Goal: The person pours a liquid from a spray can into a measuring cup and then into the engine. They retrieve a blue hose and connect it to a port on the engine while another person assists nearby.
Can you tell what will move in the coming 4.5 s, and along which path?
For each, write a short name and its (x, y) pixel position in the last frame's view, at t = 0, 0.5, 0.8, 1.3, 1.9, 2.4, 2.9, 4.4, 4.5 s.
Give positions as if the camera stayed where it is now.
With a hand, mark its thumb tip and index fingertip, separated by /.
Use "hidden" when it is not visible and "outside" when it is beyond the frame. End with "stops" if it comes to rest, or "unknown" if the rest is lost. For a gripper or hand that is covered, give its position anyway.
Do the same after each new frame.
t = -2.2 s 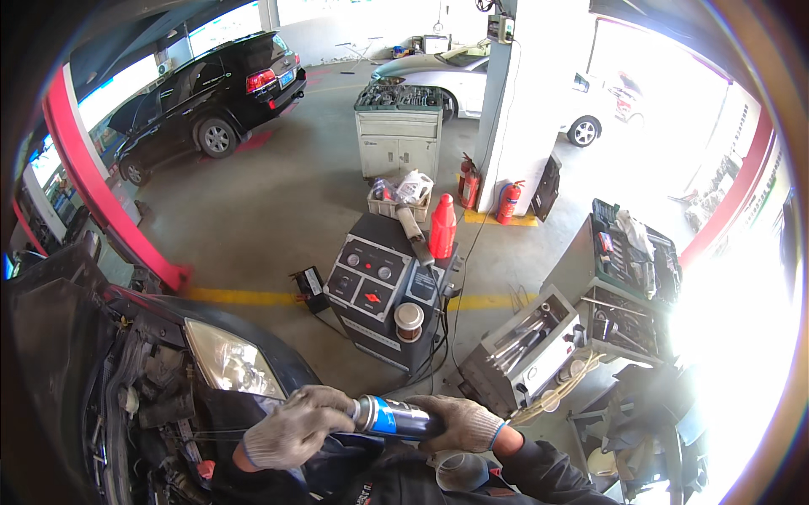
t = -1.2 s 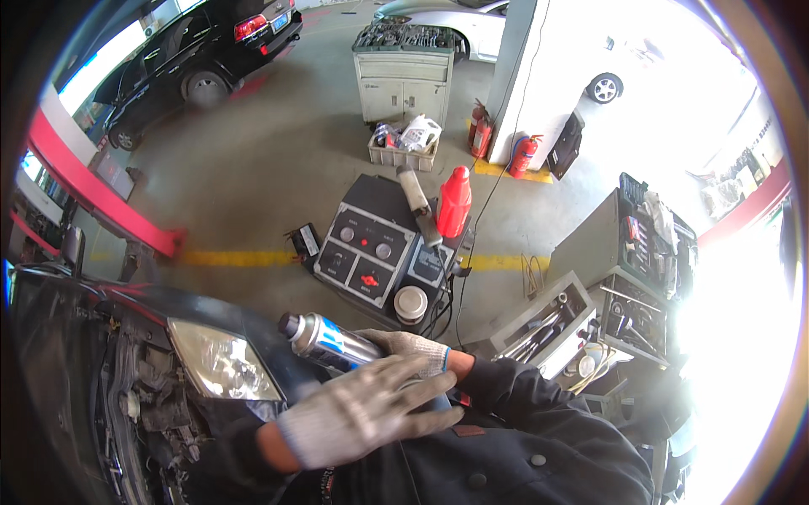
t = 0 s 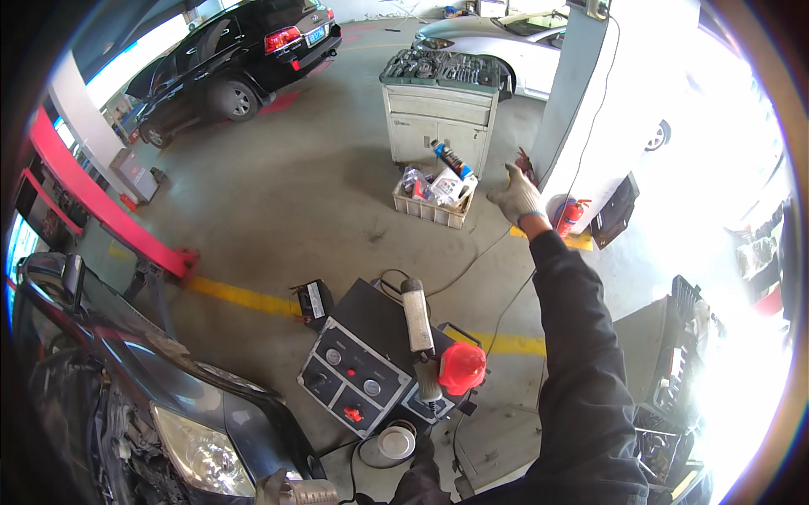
blue and silver spray can: (451, 159) (409, 188) (409, 188) (409, 188) (409, 188) hidden hidden hidden hidden
clear plastic measuring cup: (307, 492) outside outside outside outside outside outside outside outside
left hand: outside/(289, 477) outside/(254, 487) outside outside outside outside outside unknown
right hand: (491, 197)/(509, 166) (528, 346)/(550, 305) outside outside outside outside outside outside outside

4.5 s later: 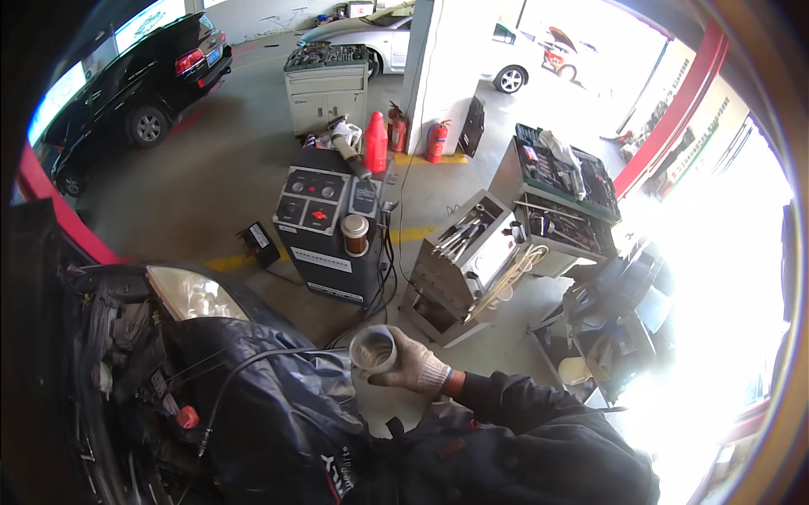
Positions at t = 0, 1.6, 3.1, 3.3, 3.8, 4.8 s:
clear plastic measuring cup: (373, 350) (457, 217) hidden hidden hidden hidden
blue rubber hose: hidden hidden (675, 306) (682, 298) (692, 305) (663, 319)
orange plastic funnel: hidden (700, 301) (690, 324) (689, 326) (698, 310) (695, 314)
left hand: (151, 503)/(138, 502) (451, 222)/(450, 217) (672, 301)/(670, 299) (680, 293)/(679, 290) (691, 299)/(688, 298) (662, 324)/(657, 324)
right hand: (369, 381)/(373, 330) (583, 323)/(595, 323) (687, 332)/(686, 333) (687, 333)/(685, 334) (697, 317)/(699, 311) (665, 333)/(662, 335)

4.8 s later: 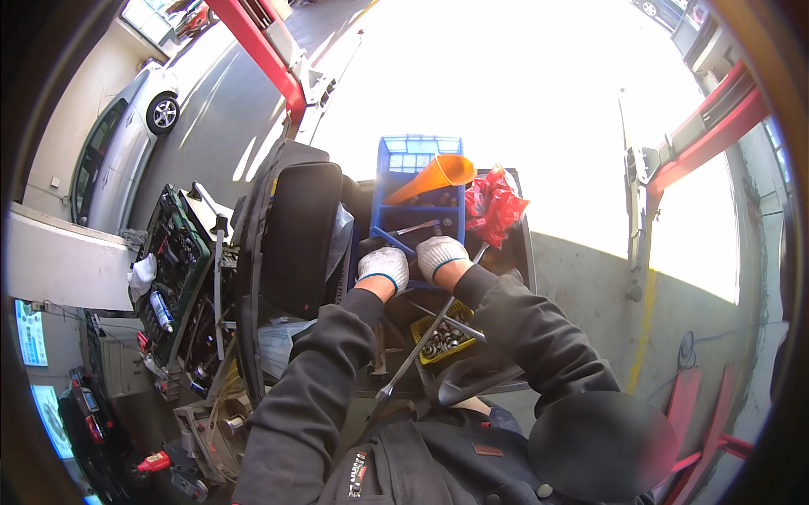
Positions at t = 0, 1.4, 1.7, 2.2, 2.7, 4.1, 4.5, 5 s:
blue rubber hose: (397, 244) (552, 268) (561, 270) (325, 401) outside outside outside outside
single spark plug: hidden (517, 293) (515, 300) (328, 424) outside outside outside outside
handful of spark plugs: hidden hidden (420, 258) (307, 451) outside outside outside outside
left hand: (398, 268)/(396, 265) (405, 268)/(403, 266) (416, 267)/(414, 267) (303, 451)/(317, 442) outside outside outside outside
right hand: (424, 264)/(427, 262) (525, 291)/(516, 277) (525, 294)/(515, 280) (315, 424)/(310, 382) outside outside outside outside

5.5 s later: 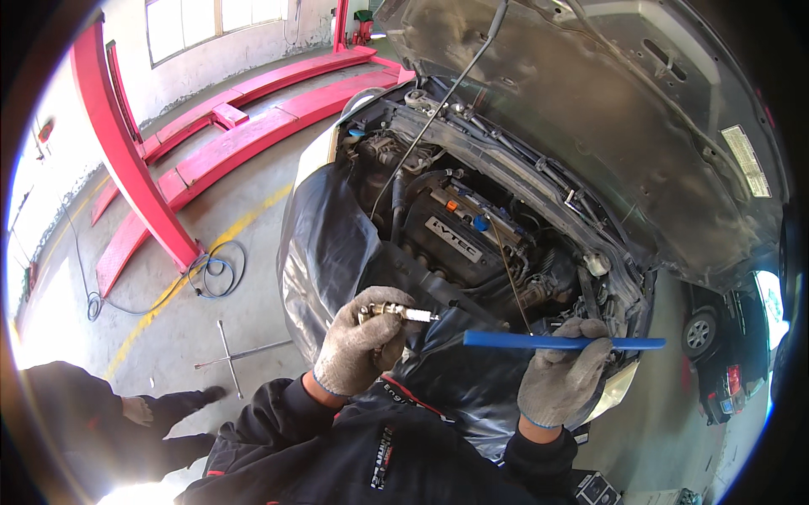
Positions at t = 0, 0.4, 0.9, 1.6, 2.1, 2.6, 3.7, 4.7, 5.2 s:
blue rubber hose: (564, 342) (565, 349) (552, 380) (557, 398) (541, 348) (563, 378) (563, 362) (591, 218) (539, 215)
single spark plug: (404, 312) (422, 332) (430, 354) (453, 352) (459, 349) (461, 354) (461, 348) (526, 232) (515, 230)
handful of spark plugs: (365, 313) (378, 332) (394, 354) (414, 347) (421, 351) (423, 352) (428, 348) (460, 273) (512, 269)
left hand: (390, 317)/(403, 303) (412, 342)/(420, 320) (435, 368)/(440, 345) (459, 361)/(452, 343) (461, 365)/(459, 339) (464, 370)/(461, 343) (466, 363)/(463, 340) (463, 242)/(476, 252) (505, 248)/(516, 251)
right hand: (575, 342)/(580, 322) (582, 347)/(581, 327) (468, 380)/(489, 357) (477, 374)/(498, 361) (494, 358)/(500, 345) (482, 363)/(502, 342) (481, 351)/(495, 338) (584, 210)/(579, 208) (532, 215)/(533, 217)

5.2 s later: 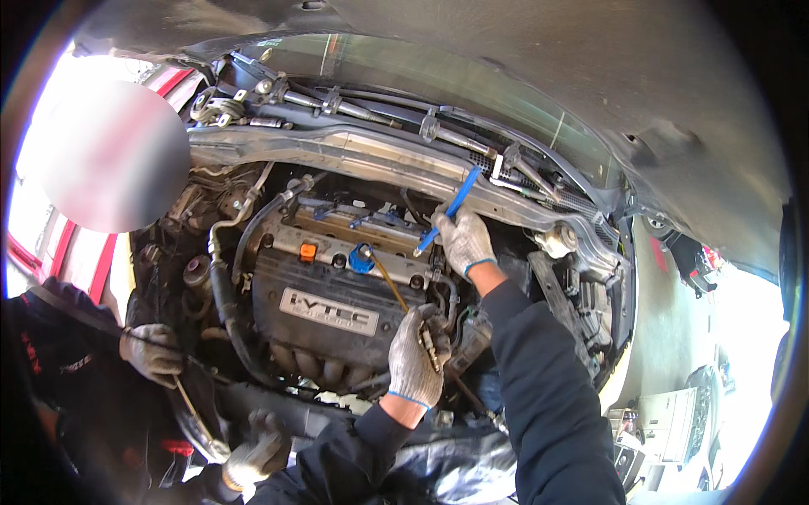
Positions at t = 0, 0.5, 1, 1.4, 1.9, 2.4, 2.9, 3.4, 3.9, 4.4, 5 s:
blue rubber hose: (450, 211) (424, 220) (417, 235) (413, 244) stops
handful of spark plugs: (430, 347) (402, 336) (415, 344) (417, 342) (418, 343) (404, 329) (403, 324) (399, 324) (402, 329) (408, 333) (412, 333)
left hand: (408, 312)/(428, 311) (383, 306)/(401, 304) (396, 312)/(413, 308) (401, 311)/(417, 307) (403, 310)/(421, 308) (375, 306)/(406, 296) (365, 305)/(402, 280) (362, 303)/(401, 280) (372, 306)/(405, 283) (383, 307)/(411, 292) (389, 305)/(415, 293)
right hand: (440, 216)/(442, 216) (415, 231)/(416, 228) (404, 256)/(409, 256) (419, 239)/(414, 235) (409, 236)/(412, 232) (407, 237)/(413, 232) (408, 236)/(415, 234) (412, 239)/(419, 236) (411, 239)/(416, 236) (407, 238)/(415, 235) (413, 242)/(419, 239)

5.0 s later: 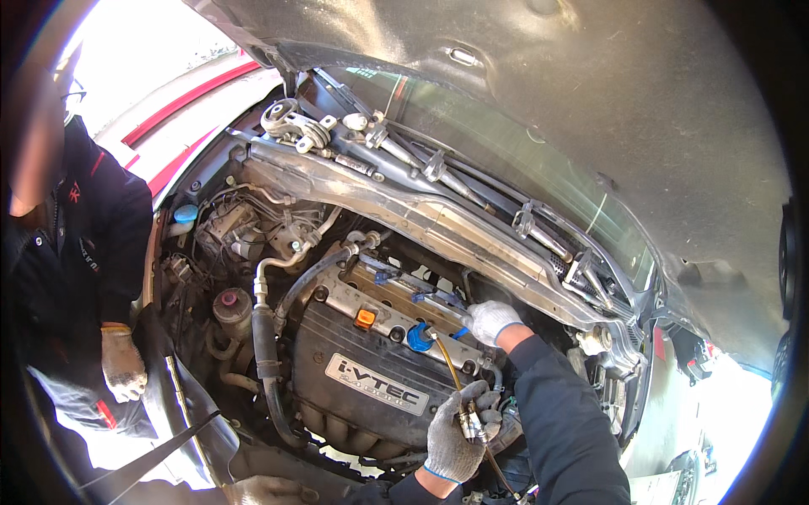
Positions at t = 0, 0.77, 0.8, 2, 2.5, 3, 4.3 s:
left hand: (452, 393)/(481, 384) (476, 406)/(503, 401) (478, 407)/(505, 402) (464, 399)/(487, 392) (464, 399)/(486, 394) (462, 400)/(486, 395) (456, 405)/(464, 385)
right hand: (466, 324)/(470, 321) (465, 323)/(468, 319) (465, 324)/(467, 319) (464, 322)/(467, 318) (462, 322)/(465, 321) (458, 329)/(461, 331) (475, 339)/(480, 338)

